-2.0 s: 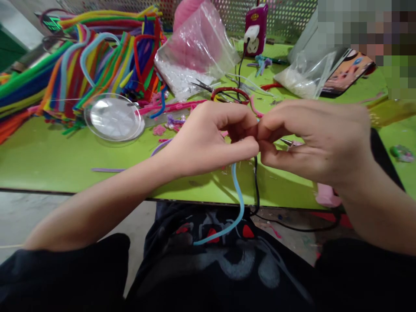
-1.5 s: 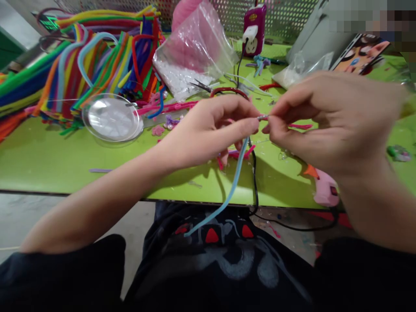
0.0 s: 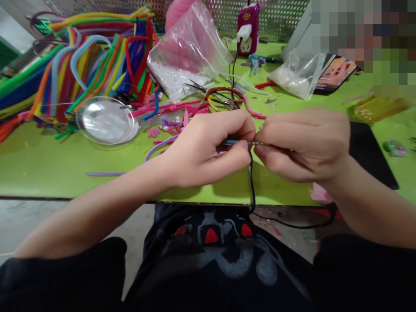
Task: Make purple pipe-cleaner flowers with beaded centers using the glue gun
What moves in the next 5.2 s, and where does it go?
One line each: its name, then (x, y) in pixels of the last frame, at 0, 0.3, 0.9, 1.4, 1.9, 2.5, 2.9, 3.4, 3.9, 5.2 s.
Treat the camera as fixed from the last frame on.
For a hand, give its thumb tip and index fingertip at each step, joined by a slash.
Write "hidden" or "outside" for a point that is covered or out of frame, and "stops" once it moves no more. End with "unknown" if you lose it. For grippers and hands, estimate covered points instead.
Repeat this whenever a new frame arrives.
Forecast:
light blue pipe cleaner: (230, 142) (228, 135) (250, 142) (252, 142) (154, 185) (247, 130) (248, 130) (247, 132) (122, 226) (115, 236)
left hand: (240, 146)/(240, 155) (243, 140)/(245, 149) (245, 143)/(240, 158) (240, 143)/(230, 160) (226, 124)/(223, 143) (230, 133)/(231, 150) (228, 133)/(229, 150) (230, 134)/(229, 152) (235, 139)/(227, 153) (236, 140)/(236, 144)
right hand: (258, 141)/(270, 157) (254, 136)/(262, 147) (251, 140)/(264, 151) (251, 142)/(262, 149) (258, 129)/(262, 132) (251, 133)/(253, 137) (251, 134)/(253, 136) (250, 137)/(250, 137) (249, 137)/(249, 138) (249, 137)/(257, 147)

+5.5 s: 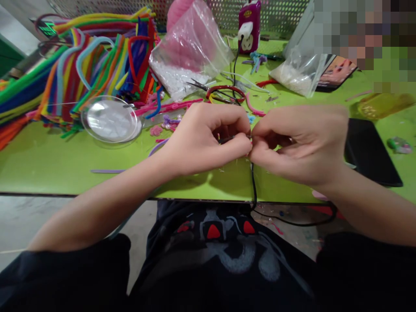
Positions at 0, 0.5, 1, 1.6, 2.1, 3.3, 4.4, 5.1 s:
light blue pipe cleaner: (120, 229) (177, 180) (182, 176) (188, 178) (194, 178) (185, 174) (181, 171) (176, 176)
left hand: (237, 142)/(239, 149) (255, 127)/(257, 138) (254, 138)/(252, 147) (231, 137)/(242, 143) (241, 130)/(239, 139) (243, 121)/(242, 132) (259, 122)/(248, 127) (266, 120)/(250, 120)
right hand: (253, 137)/(264, 153) (262, 135)/(273, 147) (266, 126)/(265, 129) (250, 127)/(242, 128) (252, 121)/(242, 121) (256, 122)/(252, 122) (261, 117)/(264, 119) (258, 115)/(259, 113)

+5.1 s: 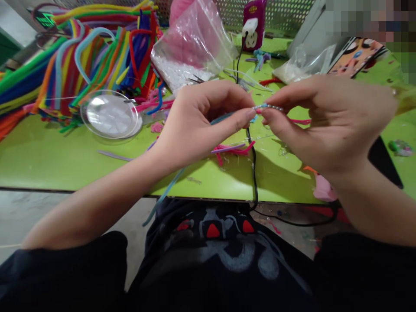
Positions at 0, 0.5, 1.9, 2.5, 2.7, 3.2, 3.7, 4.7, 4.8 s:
light blue pipe cleaner: (179, 174) (179, 177) (159, 194) (225, 134) (225, 138) (165, 179) (172, 174) (182, 170) (185, 167)
left hand: (273, 118)/(256, 119) (256, 122)/(255, 127) (249, 120)/(251, 120) (237, 134)/(237, 137) (239, 135)/(234, 143) (244, 133)/(240, 140) (240, 116)/(240, 128) (258, 106)/(249, 122) (260, 103)/(253, 119)
right hand: (264, 114)/(265, 112) (265, 119)/(265, 122) (265, 122)/(263, 121) (259, 130)/(260, 134) (257, 132)/(256, 135) (254, 133)/(259, 136) (257, 130)/(252, 118) (262, 116)/(259, 120) (264, 116)/(259, 111)

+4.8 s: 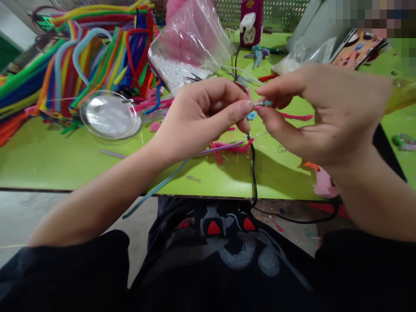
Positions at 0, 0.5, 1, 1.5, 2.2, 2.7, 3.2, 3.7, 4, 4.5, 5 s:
light blue pipe cleaner: (182, 166) (186, 159) (171, 187) (188, 193) (197, 186) (214, 182) (225, 189) (226, 190) (229, 191) (221, 170) (257, 161)
left hand: (255, 98)/(250, 115) (240, 105)/(244, 115) (176, 151)/(168, 163) (180, 158)/(177, 165) (177, 158)/(188, 159) (188, 155)/(191, 157) (194, 154)/(194, 157) (190, 154)/(197, 156) (189, 153)/(197, 157) (201, 128)/(202, 134) (251, 101)/(240, 106)
right hand: (261, 111)/(255, 107) (281, 97)/(284, 115) (198, 143)/(205, 148) (196, 153)/(205, 156) (199, 156)/(207, 159) (197, 151)/(205, 158) (202, 158)/(208, 158) (204, 156)/(207, 158) (204, 160)/(206, 161) (208, 121)/(209, 126) (274, 99)/(278, 102)

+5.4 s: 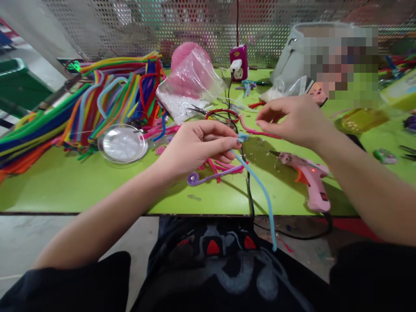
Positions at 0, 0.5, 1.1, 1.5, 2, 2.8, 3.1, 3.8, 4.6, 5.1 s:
light blue pipe cleaner: (255, 177) (263, 170) (262, 169) (261, 175) (253, 179) (241, 196) (239, 181) (198, 193) (202, 193) (209, 191)
left hand: (242, 140)/(236, 139) (240, 139)/(228, 140) (250, 145)/(230, 146) (259, 151)/(238, 149) (254, 149)/(239, 148) (237, 161)/(234, 168) (256, 145)/(242, 154) (245, 155)/(238, 165) (239, 164)/(231, 178) (237, 163)/(235, 178)
right hand: (256, 124)/(256, 125) (247, 133)/(239, 135) (248, 140)/(243, 141) (246, 143)/(241, 142) (251, 143)/(251, 144) (240, 161)/(252, 173) (262, 142)/(267, 153) (253, 149)/(261, 156) (247, 159)/(255, 163) (241, 160)/(254, 167)

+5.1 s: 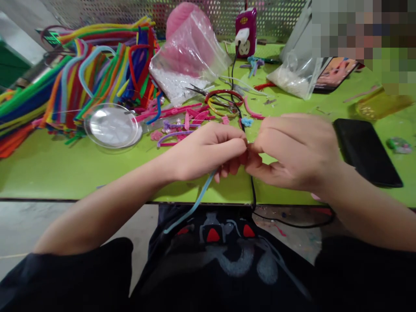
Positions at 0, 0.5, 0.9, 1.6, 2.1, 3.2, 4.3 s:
light blue pipe cleaner: (210, 179) (210, 179) (206, 183) (184, 179) (190, 175) (227, 170) (238, 174)
left hand: (242, 150)/(239, 166) (243, 148)/(239, 165) (239, 151)/(231, 169) (233, 127)/(230, 142) (227, 117)/(227, 129) (218, 114)/(218, 117) (240, 128)/(239, 128)
right hand: (247, 146)/(261, 155) (244, 148)/(257, 153) (242, 149)/(256, 157) (294, 58)/(297, 66) (280, 58)/(282, 68) (279, 48)/(285, 50) (246, 114)/(240, 116)

